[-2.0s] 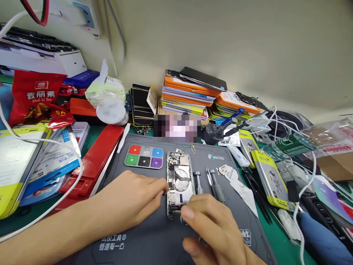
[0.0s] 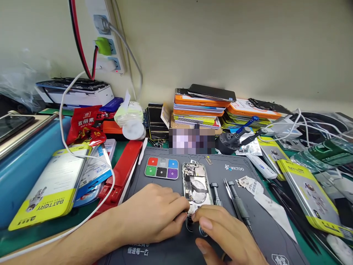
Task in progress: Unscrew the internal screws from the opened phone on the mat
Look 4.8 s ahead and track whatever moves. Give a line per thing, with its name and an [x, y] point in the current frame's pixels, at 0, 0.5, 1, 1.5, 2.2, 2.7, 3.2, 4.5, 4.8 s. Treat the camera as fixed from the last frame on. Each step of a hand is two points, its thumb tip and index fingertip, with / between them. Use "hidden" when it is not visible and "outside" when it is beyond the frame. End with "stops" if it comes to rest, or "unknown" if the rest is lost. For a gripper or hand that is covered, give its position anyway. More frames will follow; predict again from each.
left hand: [183, 214]/[183, 212] [181, 215]/[184, 219] stops
right hand: [208, 233]/[196, 218] [202, 239]/[197, 222] [203, 248]/[197, 226] [203, 240]/[195, 231] [208, 245]/[197, 235] [214, 247]/[199, 226] [222, 251]/[201, 226] [210, 238]/[200, 226] [210, 238]/[200, 226]

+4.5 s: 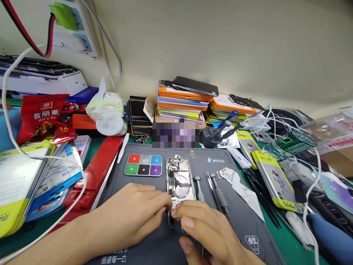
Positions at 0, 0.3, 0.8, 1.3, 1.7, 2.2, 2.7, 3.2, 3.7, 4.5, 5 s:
grey precision screwdriver: hidden hidden hidden hidden [184, 226] [187, 224] [187, 223] [199, 212] [201, 200] [199, 197] [198, 196]
left hand: [163, 208]/[167, 214] [163, 208]/[167, 214] [162, 208]/[168, 213] [161, 210]/[169, 214] [160, 208]/[169, 212] [160, 207]/[169, 212] [160, 208]/[167, 212] [162, 206]/[167, 211] [172, 229]/[176, 214] [171, 222]/[175, 224] [171, 223]/[174, 224]
right hand: [191, 231]/[180, 222] [191, 230]/[180, 222] [193, 231]/[180, 222] [189, 232]/[179, 222] [192, 231]/[179, 218] [193, 239]/[182, 216] [190, 239]/[184, 211] [197, 223]/[206, 193] [205, 207]/[211, 176] [205, 201]/[208, 172] [204, 200]/[208, 171]

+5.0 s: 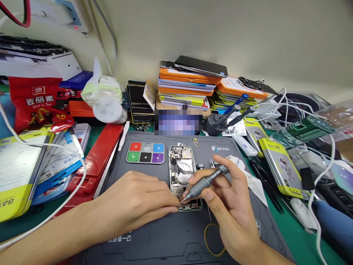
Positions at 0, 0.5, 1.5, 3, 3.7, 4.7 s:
grey precision screwdriver: [204, 183] [203, 184] [208, 185] [208, 183] [209, 186] [210, 181]
left hand: [175, 209]/[177, 209] [174, 207]/[178, 207] [170, 204]/[181, 208] [173, 201]/[183, 202] [176, 201]/[186, 204] [167, 180]/[166, 193]
right hand: [209, 187]/[215, 158] [211, 187]/[219, 158] [217, 185]/[224, 155] [215, 186]/[224, 158] [216, 188]/[226, 161] [219, 181]/[231, 151]

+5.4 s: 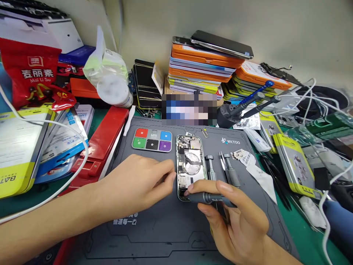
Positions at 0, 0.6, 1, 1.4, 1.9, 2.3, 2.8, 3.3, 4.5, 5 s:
grey precision screwdriver: [208, 198] [200, 204] [203, 206] [203, 205] [204, 204] [204, 203] [202, 201] [203, 208] [204, 209] [205, 211]
right hand: [205, 203]/[221, 182] [205, 214]/[197, 194] [218, 217]/[201, 199] [205, 208]/[198, 200] [211, 213]/[203, 213] [209, 214]/[202, 194] [215, 209]/[202, 193] [223, 217]/[203, 203] [214, 209]/[197, 197] [214, 210]/[198, 200]

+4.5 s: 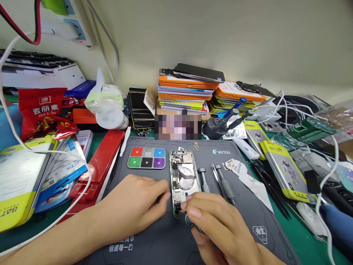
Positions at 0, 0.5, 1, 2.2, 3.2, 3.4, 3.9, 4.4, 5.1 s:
right hand: [205, 223]/[183, 211] [204, 223]/[184, 214] [203, 223]/[185, 215] [205, 224]/[186, 215] [206, 223]/[186, 213] [204, 222]/[185, 211] [204, 220]/[183, 209] [196, 222]/[181, 208] [204, 222]/[185, 212]

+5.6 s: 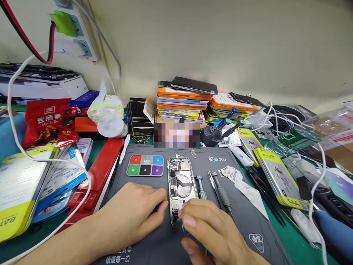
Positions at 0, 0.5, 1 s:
grey precision screwdriver: [186, 230] [187, 230] [190, 222]
right hand: [194, 230]/[182, 221] [195, 229]/[181, 221] [196, 226]/[184, 211]

